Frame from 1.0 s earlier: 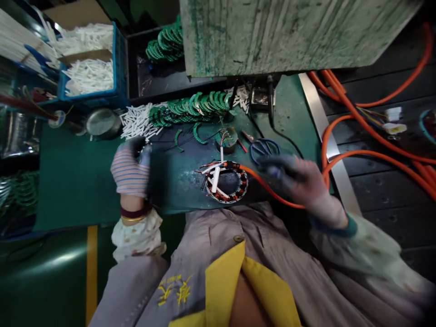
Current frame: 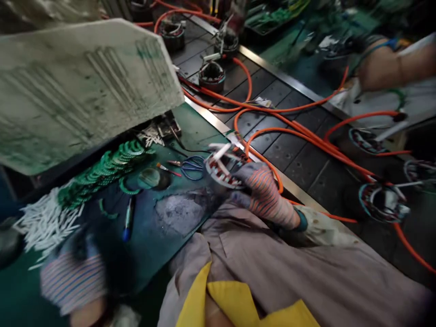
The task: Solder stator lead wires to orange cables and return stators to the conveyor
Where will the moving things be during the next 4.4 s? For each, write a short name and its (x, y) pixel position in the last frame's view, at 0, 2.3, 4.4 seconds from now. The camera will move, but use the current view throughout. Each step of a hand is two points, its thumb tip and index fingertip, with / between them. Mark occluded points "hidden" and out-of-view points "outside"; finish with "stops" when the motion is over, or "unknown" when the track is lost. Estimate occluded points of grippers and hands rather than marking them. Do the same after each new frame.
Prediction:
stator with orange cable: (212, 76) (212, 76) (151, 279)
right hand: (222, 194)/(222, 176) (202, 75)/(213, 79) (199, 237)/(172, 220)

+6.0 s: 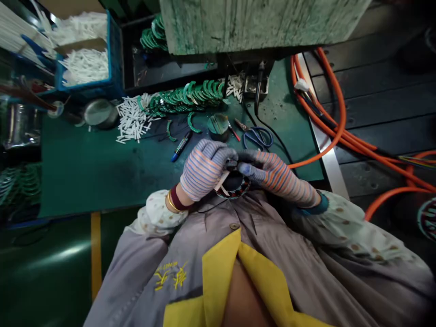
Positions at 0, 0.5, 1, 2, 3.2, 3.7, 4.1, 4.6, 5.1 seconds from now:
stator with orange cable: (233, 179) (219, 172) (219, 170) (221, 172) (221, 172) (221, 172) (221, 173) (222, 173) (219, 170)
white insulating sleeve: hidden hidden hidden (207, 128) (213, 133) (217, 132) (211, 133) (221, 141) (225, 144)
left hand: (232, 159)/(232, 159) (185, 124)/(192, 121) (203, 122)/(218, 124) (217, 126)/(210, 127) (226, 126)/(213, 131) (229, 124)/(217, 132) (222, 123)/(212, 133) (236, 133)/(218, 139) (224, 153)/(221, 152)
right hand: (237, 172)/(225, 166) (228, 150)/(225, 156) (226, 144)/(223, 151) (217, 139)/(222, 151) (217, 142)/(216, 147) (218, 143)/(216, 149) (216, 145)/(216, 150) (223, 162)/(223, 160) (219, 178)/(227, 150)

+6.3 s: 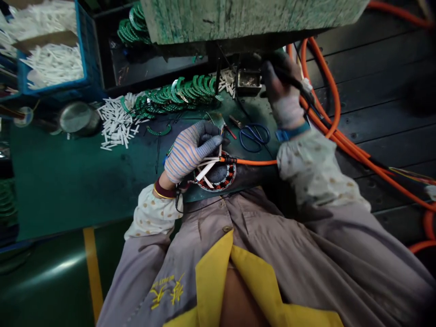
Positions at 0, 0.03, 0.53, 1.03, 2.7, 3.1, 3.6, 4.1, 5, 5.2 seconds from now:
black soldering iron: (281, 73) (283, 82) (236, 133) (236, 127) (249, 153) (232, 133) (229, 125) (228, 125) (229, 124) (235, 131)
white insulating sleeve: (221, 148) (220, 148) (217, 151) hidden hidden (213, 152) stops
left hand: (225, 134)/(217, 138) (224, 133)/(216, 138) (227, 134)/(217, 143) (223, 137)/(216, 141) (211, 139)/(207, 138) (211, 137)/(207, 138) (212, 137)/(210, 138) (215, 139)/(212, 136) (214, 135)/(212, 135) (214, 135)/(213, 135)
right hand: (257, 75)/(260, 83) (257, 75)/(260, 83) (223, 139)/(219, 132) (222, 138)/(222, 133) (241, 158)/(232, 153) (221, 138)/(218, 130) (218, 138)/(214, 130) (215, 142)/(212, 133) (222, 135)/(212, 128) (224, 137)/(217, 130)

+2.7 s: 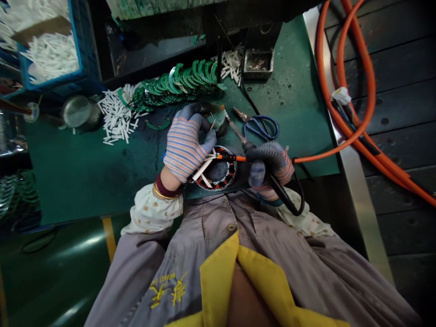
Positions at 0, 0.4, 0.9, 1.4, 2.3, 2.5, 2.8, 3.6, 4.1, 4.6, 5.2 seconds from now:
black soldering iron: (251, 151) (235, 127) (230, 118) (229, 118) (230, 117) (237, 125) (246, 148) (245, 156) (246, 156) (236, 122) (233, 120)
left hand: (211, 133)/(206, 133) (211, 131)/(207, 133) (212, 132)/(209, 133) (215, 134)/(212, 131) (213, 130)/(212, 129) (214, 130)/(213, 129) (214, 131)/(209, 128) (210, 131)/(208, 128) (210, 130)/(209, 129) (213, 125)/(213, 126) (212, 127)/(211, 126)
right hand: (243, 155)/(234, 149) (222, 132)/(219, 124) (218, 133)/(215, 123) (216, 137)/(213, 127) (222, 129)/(212, 121) (225, 131)/(218, 123) (233, 154)/(229, 149) (240, 169)/(231, 158) (242, 171)/(232, 159) (226, 132)/(219, 125) (223, 131)/(215, 124)

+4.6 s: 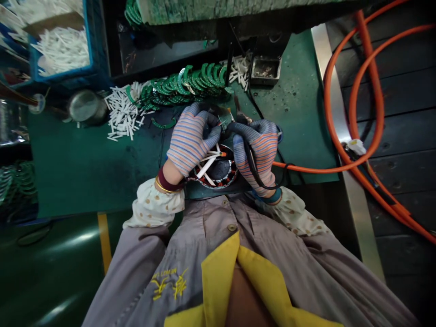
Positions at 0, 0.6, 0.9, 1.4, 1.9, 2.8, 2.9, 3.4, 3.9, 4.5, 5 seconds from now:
black soldering iron: (242, 125) (240, 123) (242, 113) (249, 111) (248, 157) (249, 158) (249, 158) (249, 157) (238, 124) (248, 149) (246, 156)
right hand: (231, 135)/(224, 127) (228, 133)/(220, 125) (230, 126)/(225, 119) (234, 126)/(234, 121) (232, 167)/(232, 161) (239, 165)/(231, 159) (244, 167)/(234, 159) (243, 166)/(232, 160) (223, 132)/(221, 118) (237, 153)/(230, 147) (241, 165)/(232, 161)

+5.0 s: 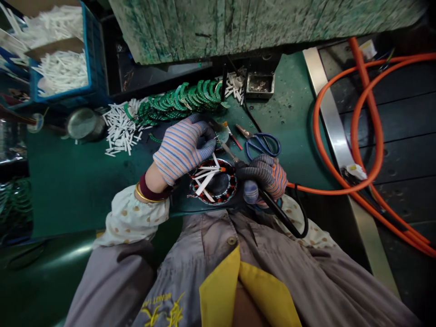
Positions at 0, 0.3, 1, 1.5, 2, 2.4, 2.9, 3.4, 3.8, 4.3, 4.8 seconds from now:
black soldering iron: (246, 173) (253, 163) (246, 167) (245, 167) (249, 166) (246, 168) (246, 169) (252, 165) (284, 93) (268, 81) (268, 81)
left hand: (209, 141)/(209, 141) (212, 141)/(211, 142) (209, 137)/(206, 136) (212, 137)/(209, 137) (213, 135)/(208, 137) (211, 137)/(202, 138) (209, 142)/(206, 141) (209, 139)/(207, 140) (211, 139)/(206, 140) (212, 140)/(208, 143) (210, 154)/(206, 151)
right hand: (241, 183)/(232, 177) (244, 168)/(231, 159) (243, 176)/(233, 171) (243, 177)/(231, 172) (248, 176)/(232, 171) (229, 179)/(227, 176) (234, 177)/(231, 176) (245, 172)/(236, 172) (263, 104)/(266, 78) (266, 149)/(265, 135) (265, 153)/(263, 140)

